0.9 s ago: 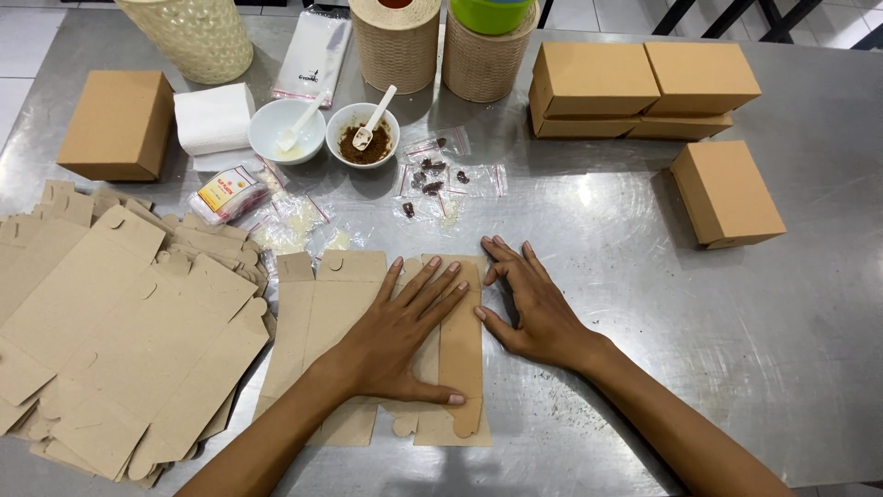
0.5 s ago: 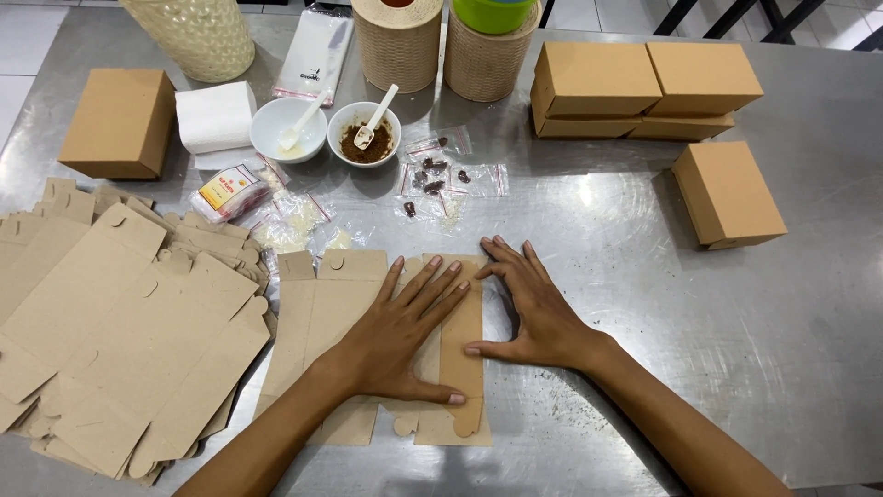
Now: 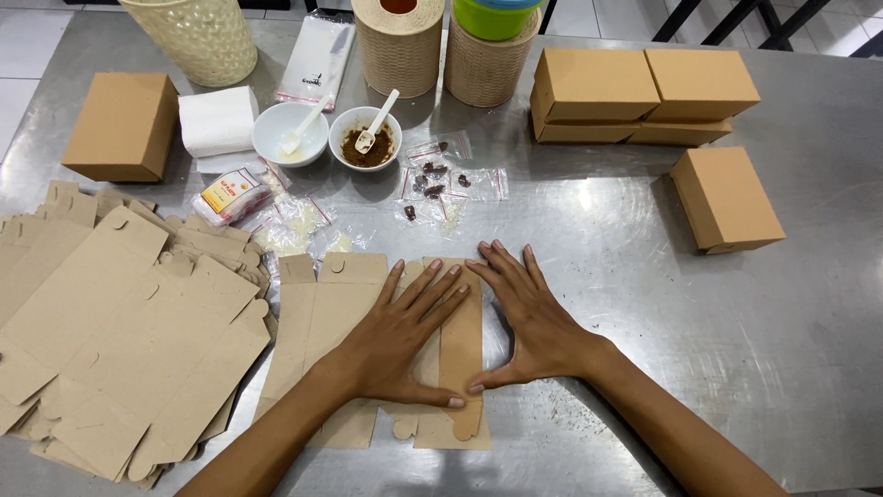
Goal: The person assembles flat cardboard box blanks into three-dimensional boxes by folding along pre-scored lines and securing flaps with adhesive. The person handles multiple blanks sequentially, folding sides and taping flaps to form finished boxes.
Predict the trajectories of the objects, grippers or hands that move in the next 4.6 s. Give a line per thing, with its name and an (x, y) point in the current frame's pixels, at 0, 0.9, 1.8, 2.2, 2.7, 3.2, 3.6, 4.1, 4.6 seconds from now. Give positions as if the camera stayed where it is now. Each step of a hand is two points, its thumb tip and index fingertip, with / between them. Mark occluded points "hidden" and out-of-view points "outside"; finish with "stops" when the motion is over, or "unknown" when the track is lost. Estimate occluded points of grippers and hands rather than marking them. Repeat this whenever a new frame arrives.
right hand: (463, 393)/(460, 263) (467, 344)/(467, 262) (461, 366)/(467, 260) (464, 396)/(461, 264) (466, 373)/(462, 270) (479, 326)/(469, 265) (478, 320)/(473, 263) (468, 379)/(465, 272) (466, 408)/(464, 269)

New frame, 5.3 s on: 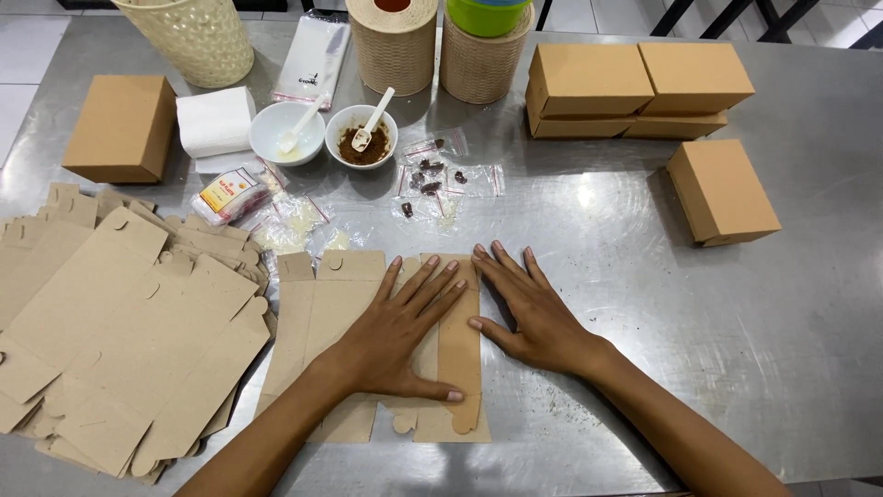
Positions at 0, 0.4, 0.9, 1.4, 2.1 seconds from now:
flat brown cardboard box blank: (378, 345) (378, 345) (377, 346) (376, 345) (398, 355)
left hand: (464, 408)/(469, 287) (466, 407)/(462, 272) (463, 407)/(446, 262) (459, 411)/(442, 258) (433, 418)/(435, 257)
right hand: (471, 322)/(469, 259) (472, 300)/(472, 260) (486, 353)/(427, 334) (485, 358)/(476, 350) (492, 355)/(521, 352)

